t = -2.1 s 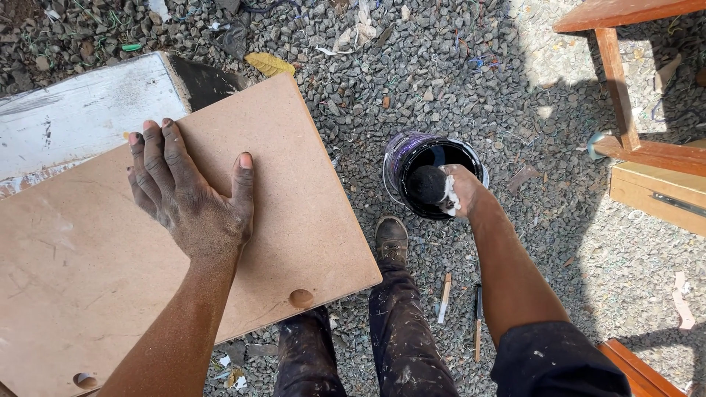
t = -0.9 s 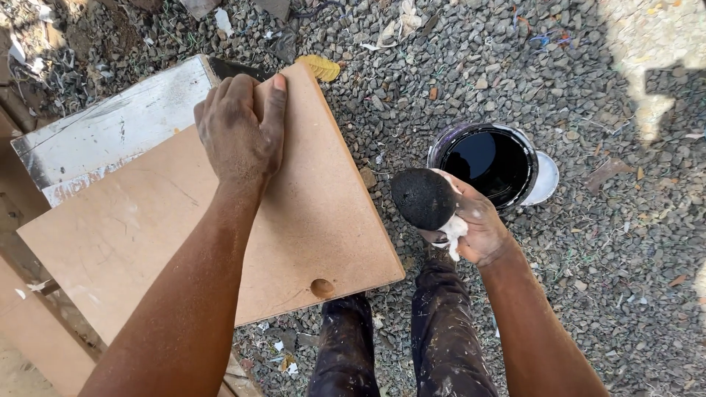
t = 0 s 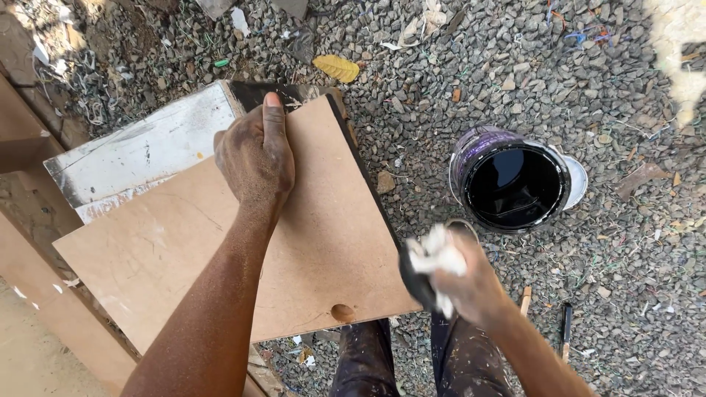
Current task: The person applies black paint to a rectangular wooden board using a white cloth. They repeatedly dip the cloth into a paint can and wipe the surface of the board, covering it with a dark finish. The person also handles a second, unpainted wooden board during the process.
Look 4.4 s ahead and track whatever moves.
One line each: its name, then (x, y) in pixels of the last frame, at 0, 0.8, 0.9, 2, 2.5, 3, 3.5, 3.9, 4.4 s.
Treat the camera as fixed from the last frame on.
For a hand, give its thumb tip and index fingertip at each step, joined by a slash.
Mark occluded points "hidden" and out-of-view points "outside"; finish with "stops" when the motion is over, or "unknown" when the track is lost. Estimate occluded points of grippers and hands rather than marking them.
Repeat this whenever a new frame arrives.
rectangular wooden board with two round holes: (240, 237) (224, 238) (221, 238) (246, 244) (220, 242) (221, 243) (230, 232) (230, 241) (184, 255)
white cloth pad with black-stained tip: (430, 268) (411, 281) (381, 201) (428, 316) (406, 269) (360, 44) (404, 233) (440, 310) hidden
left hand: (271, 98)/(268, 148) (280, 112)/(278, 156) (284, 113)/(281, 158) (276, 119)/(269, 164) (270, 107)/(284, 152) (272, 117)/(274, 158) (271, 111)/(265, 154) (277, 120)/(274, 163) (258, 121)/(287, 145)
right hand: (427, 265)/(426, 229) (406, 270)/(404, 256) (379, 195)/(384, 187) (436, 296)/(430, 287) (408, 278)/(411, 257) (369, 5)/(361, 20) (389, 216)/(372, 211) (445, 296)/(452, 281) unknown

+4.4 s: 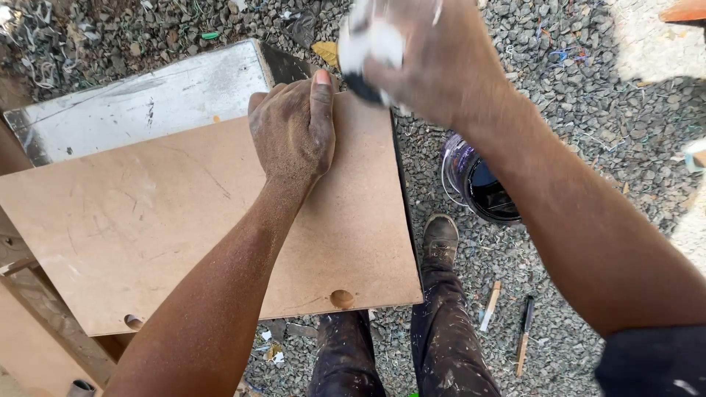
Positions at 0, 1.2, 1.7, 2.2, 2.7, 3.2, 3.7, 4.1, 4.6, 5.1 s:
rectangular wooden board with two round holes: (215, 218) (240, 200) (231, 208) (232, 210) (219, 210) (225, 193) (229, 151) (239, 153) stops
white cloth pad with black-stained tip: hidden (445, 290) (432, 175) (437, 160) (450, 300) (574, 281) (524, 184) (503, 162) (508, 180) (507, 190)
left hand: (319, 74)/(332, 109) (329, 71)/(331, 109) (326, 68)/(321, 115) (327, 77)/(322, 121) (327, 76)/(327, 117) (465, 168)/(427, 193) (424, 284)/(394, 298) (441, 271)/(407, 292) (409, 210)/(376, 227) (408, 210)/(377, 231)

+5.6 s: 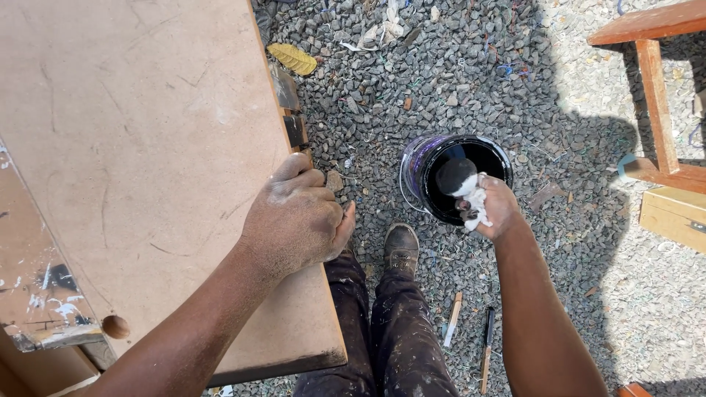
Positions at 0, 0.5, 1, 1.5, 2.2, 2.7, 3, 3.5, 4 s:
rectangular wooden board with two round holes: (149, 138) (175, 158) (161, 143) stops
white cloth pad with black-stained tip: (464, 187) (405, 276) (365, 307) (373, 377) (332, 213) (366, 320) (332, 186) (262, 19) (407, 360)
left hand: (355, 201)/(324, 224) (227, 152)/(156, 106) (241, 155)/(153, 108) (242, 152)/(160, 116) (241, 153)/(153, 103) (242, 156)/(152, 103) (246, 157)/(157, 104) (234, 158)/(147, 108) (236, 152)/(155, 107)
right hand: (469, 183)/(459, 181) (413, 266)/(400, 258) (361, 289)/(362, 275) (373, 351)/(372, 336) (330, 189)/(307, 191) (360, 299)/(356, 288) (331, 183)/(330, 171) (260, 9)/outside (406, 369)/(404, 342)

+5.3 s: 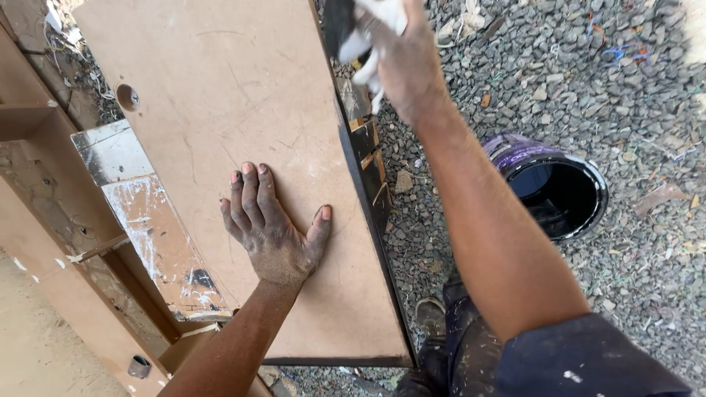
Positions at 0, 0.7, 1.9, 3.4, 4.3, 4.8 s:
rectangular wooden board with two round holes: (248, 182) (248, 182) (248, 182) (248, 182) (269, 236) (252, 211)
white cloth pad with black-stained tip: (359, 31) (438, 337) (352, 31) outside (383, 311) (538, 194)
left hand: (326, 210)/(259, 170) (328, 208)/(266, 172) (329, 212)/(261, 171) (325, 204)/(260, 177) (295, 271)/(262, 255) (307, 199)/(264, 176)
right hand: (360, 27)/(375, 7) (438, 322)/(420, 312) (359, 24)/(354, 23) (428, 395)/(420, 377) (388, 300)/(385, 268) (537, 224)/(543, 203)

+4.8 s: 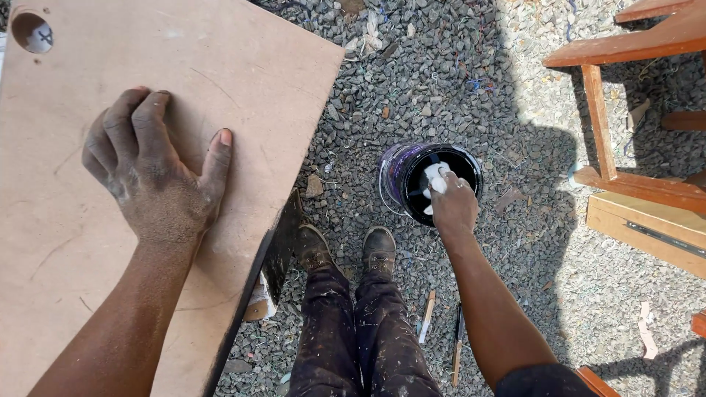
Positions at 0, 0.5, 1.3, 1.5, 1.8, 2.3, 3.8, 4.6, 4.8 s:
white cloth pad with black-stained tip: (436, 181) (429, 176) (437, 193) (426, 196) (432, 206) (424, 198) (284, 259) (342, 156) (348, 99)
left hand: (223, 131)/(165, 101) (215, 127)/(166, 98) (216, 127)/(170, 97) (215, 124)/(170, 95) (215, 123)/(169, 93) (209, 119)/(161, 89) (249, 148)/(166, 75) (242, 137)/(154, 65) (228, 78)/(117, 22)
right hand: (437, 206)/(440, 189) (432, 182)/(436, 171) (441, 183)/(443, 191) (431, 188)/(433, 186) (435, 200)/(435, 204) (430, 195)/(425, 200) (287, 242)/(290, 228) (354, 159)/(331, 170) (361, 106)/(326, 104)

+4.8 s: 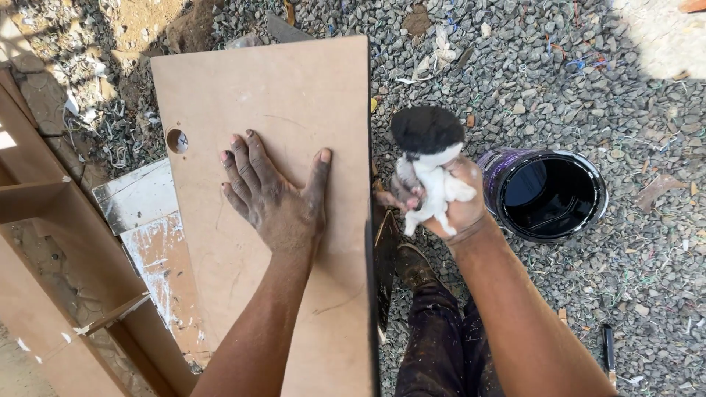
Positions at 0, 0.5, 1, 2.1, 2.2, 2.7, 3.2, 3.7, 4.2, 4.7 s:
rectangular wooden board with two round holes: (281, 210) (281, 210) (281, 210) (281, 210) (281, 210) (281, 210) (281, 210) (281, 210) (281, 210) (239, 247)
white cloth pad with black-stained tip: (430, 154) (379, 52) (419, 294) (385, 263) (367, 193) (377, 81) (431, 138) (406, 226) (434, 192) (283, 13)
left hand: (325, 157)/(246, 135) (300, 176)/(243, 140) (300, 174)/(242, 140) (301, 180)/(241, 145) (301, 182)/(242, 146) (306, 175)/(245, 139) (310, 175)/(252, 140) (308, 173)/(250, 141) (298, 175)/(238, 146) (277, 174)/(196, 165)
right hand: (444, 159)/(410, 163) (381, 39)/(370, 35) (400, 261)/(392, 259) (397, 289)/(390, 276) (374, 213)/(369, 203) (379, 77)/(377, 72) (441, 117)/(425, 112) (396, 209)/(376, 203) (425, 189)/(412, 180) outside/(293, 11)

